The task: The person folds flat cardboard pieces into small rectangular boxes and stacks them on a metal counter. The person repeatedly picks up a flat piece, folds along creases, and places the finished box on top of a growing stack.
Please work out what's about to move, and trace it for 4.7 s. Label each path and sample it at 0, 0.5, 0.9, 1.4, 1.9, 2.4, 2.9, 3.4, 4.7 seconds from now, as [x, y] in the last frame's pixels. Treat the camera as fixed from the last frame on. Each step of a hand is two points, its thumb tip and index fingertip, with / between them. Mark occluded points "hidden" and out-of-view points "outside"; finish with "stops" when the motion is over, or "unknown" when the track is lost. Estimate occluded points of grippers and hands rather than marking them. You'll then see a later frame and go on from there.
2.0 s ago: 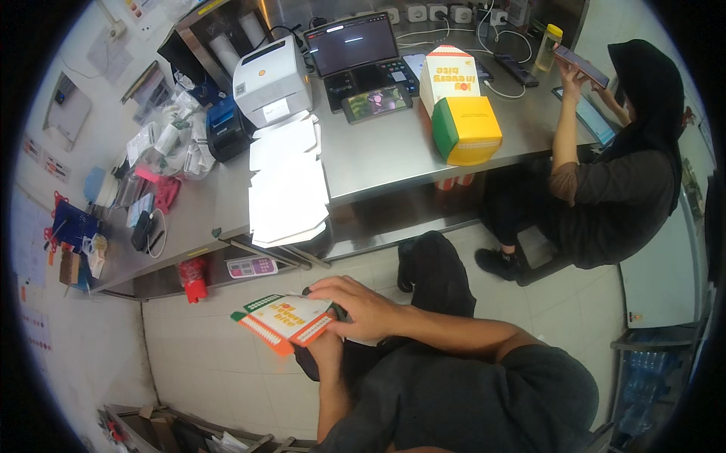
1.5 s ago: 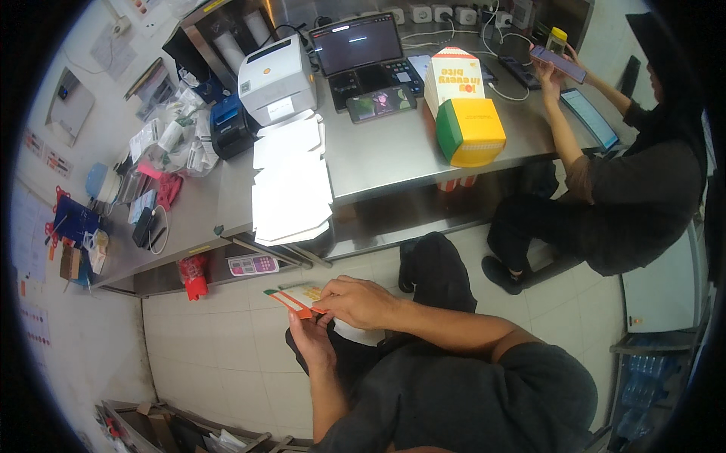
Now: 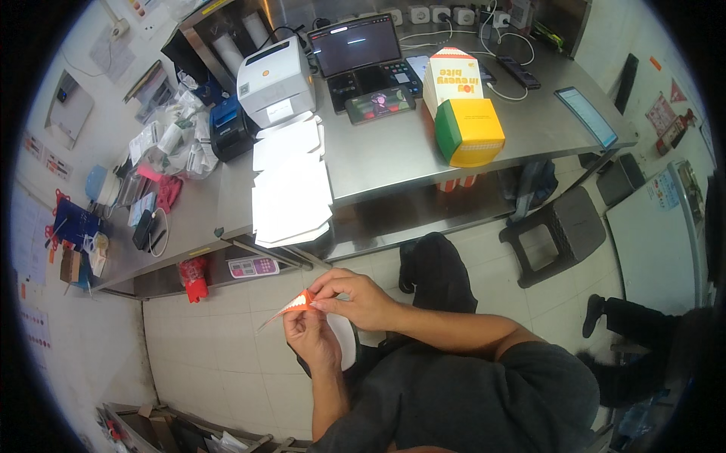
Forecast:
printed cardboard food box: [315, 315] [315, 315] [312, 312] [297, 307] [321, 265] [309, 264] [290, 272] [279, 287] [282, 316]
left hand: [305, 311]/[301, 303] [308, 312]/[302, 299] [310, 316]/[305, 306] [320, 328]/[315, 323] [325, 332]/[335, 326] [341, 321]/[333, 299] [328, 306]/[324, 306] [318, 304]/[316, 304] [316, 313]/[310, 302]
right hand: [319, 305]/[317, 304] [320, 307]/[318, 304] [322, 310]/[320, 306] [331, 297]/[323, 284] [349, 261]/[349, 274] [339, 278]/[332, 274] [337, 278]/[322, 266] [330, 303]/[330, 297] [326, 311]/[322, 309]

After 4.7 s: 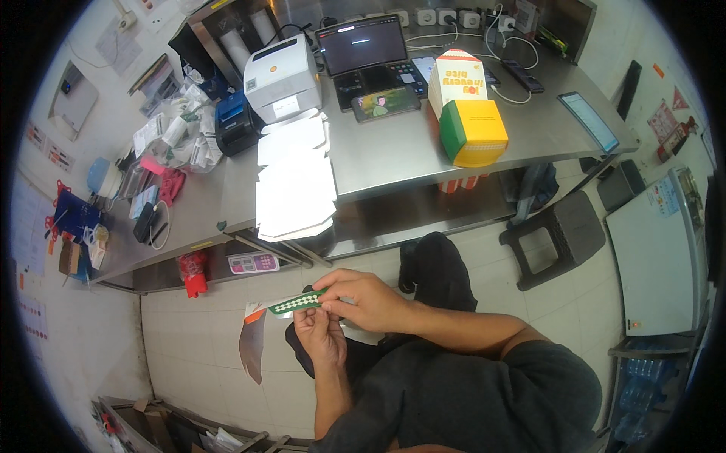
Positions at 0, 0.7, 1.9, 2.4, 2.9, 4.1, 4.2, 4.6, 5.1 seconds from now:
printed cardboard food box: [284, 310] [285, 315] [288, 304] [285, 307] [285, 303] [313, 288] [313, 291] [318, 297] [314, 298]
left hand: [317, 309]/[311, 298] [316, 311]/[309, 297] [322, 307]/[319, 304] [323, 310]/[317, 304] [321, 306]/[317, 300] [348, 325]/[345, 316] [350, 322]/[346, 317] [352, 318]/[342, 311] [338, 297]/[330, 286]
right hand: [328, 306]/[324, 304] [329, 309]/[327, 304] [332, 310]/[336, 298] [331, 310]/[334, 297] [334, 303]/[336, 300] [342, 287]/[333, 271] [343, 280]/[336, 268] [347, 271]/[340, 268] [349, 280]/[342, 274]

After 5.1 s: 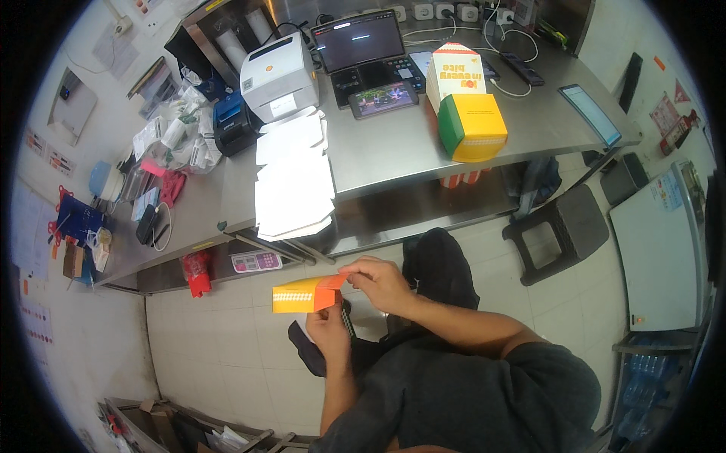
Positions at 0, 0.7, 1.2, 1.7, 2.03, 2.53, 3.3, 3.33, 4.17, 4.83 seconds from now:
printed cardboard food box: [314, 297] [338, 319] [339, 319] [335, 312] [334, 312] [338, 310] [337, 317] [337, 317] [338, 312] [316, 304]
left hand: [338, 295]/[331, 284] [335, 306]/[337, 309] [332, 308]/[329, 306] [331, 309]/[329, 297] [328, 311]/[326, 299] [340, 307]/[329, 298] [311, 298]/[312, 290] [313, 297]/[313, 290] [328, 295]/[325, 292] [316, 306]/[311, 299]
right hand: [349, 277]/[342, 272] [343, 295]/[343, 296] [338, 304]/[339, 305] [338, 306]/[336, 303] [340, 304]/[341, 302] [346, 304]/[336, 289] [339, 295]/[333, 286] [340, 294]/[334, 285] [336, 292]/[331, 287] [330, 304]/[326, 297]

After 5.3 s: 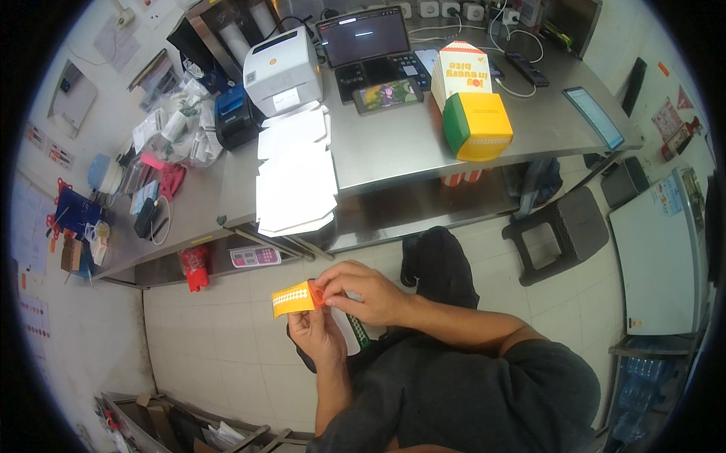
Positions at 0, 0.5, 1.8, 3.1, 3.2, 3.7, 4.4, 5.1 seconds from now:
printed cardboard food box: [318, 306] [314, 286] [359, 326] [322, 298] [324, 295] [354, 301] [469, 99] [463, 113]
left hand: [315, 305]/[307, 292] [328, 307]/[317, 301] [320, 284]/[334, 280] [315, 309]/[318, 296] [322, 305]/[316, 293] [329, 300]/[314, 283] [360, 288]/[347, 262] [355, 289]/[346, 267]
right hand: [331, 304]/[329, 298] [336, 301]/[332, 276] [338, 270]/[345, 283] [349, 297]/[339, 279] [354, 312]/[342, 300] [351, 276]/[339, 266] [476, 76]/[487, 88] [460, 84]/[455, 75]

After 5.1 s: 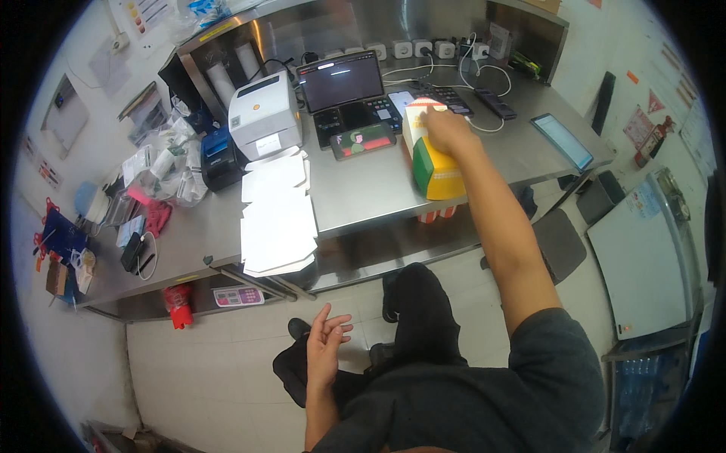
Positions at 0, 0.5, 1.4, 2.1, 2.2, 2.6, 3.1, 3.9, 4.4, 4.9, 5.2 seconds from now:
printed cardboard food box: [277, 212] [277, 212] [277, 212] [276, 204] [276, 202] [274, 197] [180, 214] [279, 216] [257, 284] [275, 283] [260, 288]
left hand: [338, 326]/[328, 305] [333, 309]/[327, 288] [282, 243]/[280, 235] [285, 257]/[283, 241] [281, 249]/[280, 239] [254, 231]/[252, 233] [190, 286]/[179, 291] [304, 310]/[306, 310] [315, 313]/[314, 310] [313, 319]/[311, 314] [312, 323]/[309, 313]
right hand: [431, 126]/[426, 116] [424, 122]/[427, 121] [389, 260]/[382, 259] [385, 273]/[379, 272] [386, 273]/[379, 273] [386, 275]/[379, 275] [377, 278]/[371, 277] [335, 301]/[326, 289] [331, 308]/[328, 305] [329, 309]/[324, 310] [327, 320]/[325, 317]

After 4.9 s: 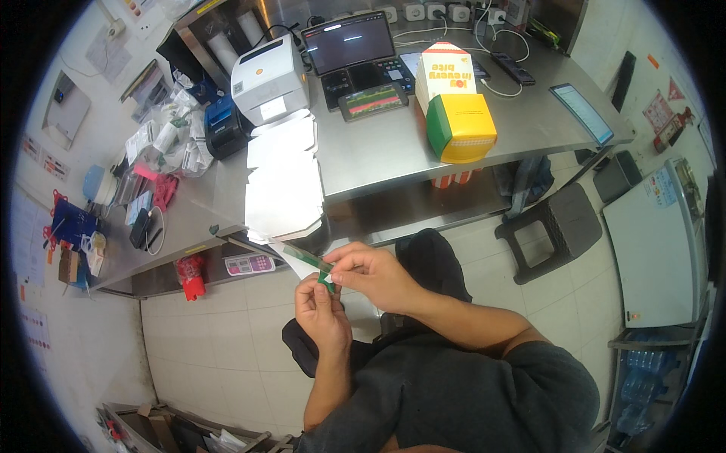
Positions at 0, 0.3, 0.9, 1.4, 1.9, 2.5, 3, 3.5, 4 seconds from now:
printed cardboard food box: [278, 250] [261, 257] [271, 258] [278, 271] [268, 292] [280, 313] [278, 308] [282, 319] [283, 311]
left hand: [319, 287]/[318, 282] [318, 291]/[315, 281] [320, 294]/[315, 280] [347, 299]/[332, 281] [297, 291]/[290, 277] [324, 291]/[313, 280] [319, 290]/[306, 279] [297, 304]/[283, 279] [324, 298]/[317, 288]
right hand: [336, 277]/[330, 278] [333, 289]/[331, 286] [337, 292]/[331, 282] [329, 303]/[312, 276] [329, 293]/[322, 277] [331, 279]/[328, 275] [329, 282]/[325, 280] [327, 288]/[328, 285] [333, 294]/[329, 278]

